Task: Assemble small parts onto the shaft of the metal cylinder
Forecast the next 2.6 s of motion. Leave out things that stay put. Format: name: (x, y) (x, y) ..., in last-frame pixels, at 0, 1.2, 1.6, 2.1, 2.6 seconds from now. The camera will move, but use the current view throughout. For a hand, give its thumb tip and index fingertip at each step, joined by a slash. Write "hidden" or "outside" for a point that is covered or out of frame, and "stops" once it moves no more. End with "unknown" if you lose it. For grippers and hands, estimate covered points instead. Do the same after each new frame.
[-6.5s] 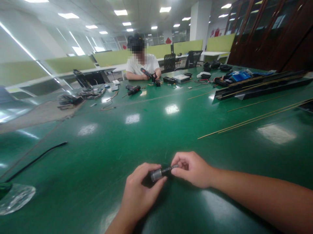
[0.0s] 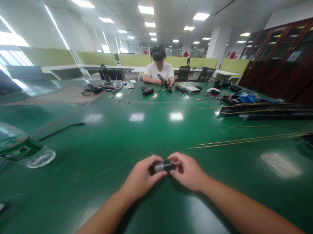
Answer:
right hand: (173, 173)/(168, 161) (171, 174)/(168, 170) (170, 174)/(168, 171) (170, 174)/(169, 171) (170, 171)/(170, 170)

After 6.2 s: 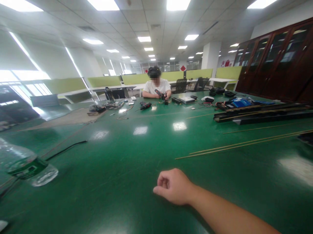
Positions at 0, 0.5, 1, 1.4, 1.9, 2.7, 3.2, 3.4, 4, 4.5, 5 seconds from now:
right hand: (155, 192)/(159, 190) (155, 192)/(159, 190) (157, 186)/(156, 172) (166, 173)/(160, 160) (167, 179)/(157, 168) (164, 177)/(164, 156) (168, 168)/(169, 155) (170, 170)/(169, 157) (168, 172)/(165, 167) (168, 170)/(168, 169) (169, 168)/(168, 167)

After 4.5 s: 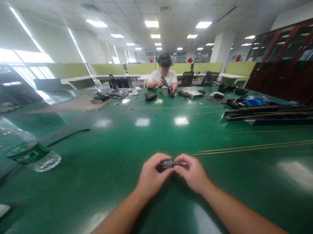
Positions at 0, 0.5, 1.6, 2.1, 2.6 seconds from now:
metal cylinder with shaft: (169, 164) (168, 163) (130, 157) hidden hidden
left hand: (173, 167)/(172, 161) (171, 167)/(171, 160) (135, 161)/(133, 153) unknown
right hand: (175, 167)/(175, 166) (176, 165)/(176, 164) (182, 149)/(181, 163) (180, 151)/(179, 165) (172, 163)/(174, 169)

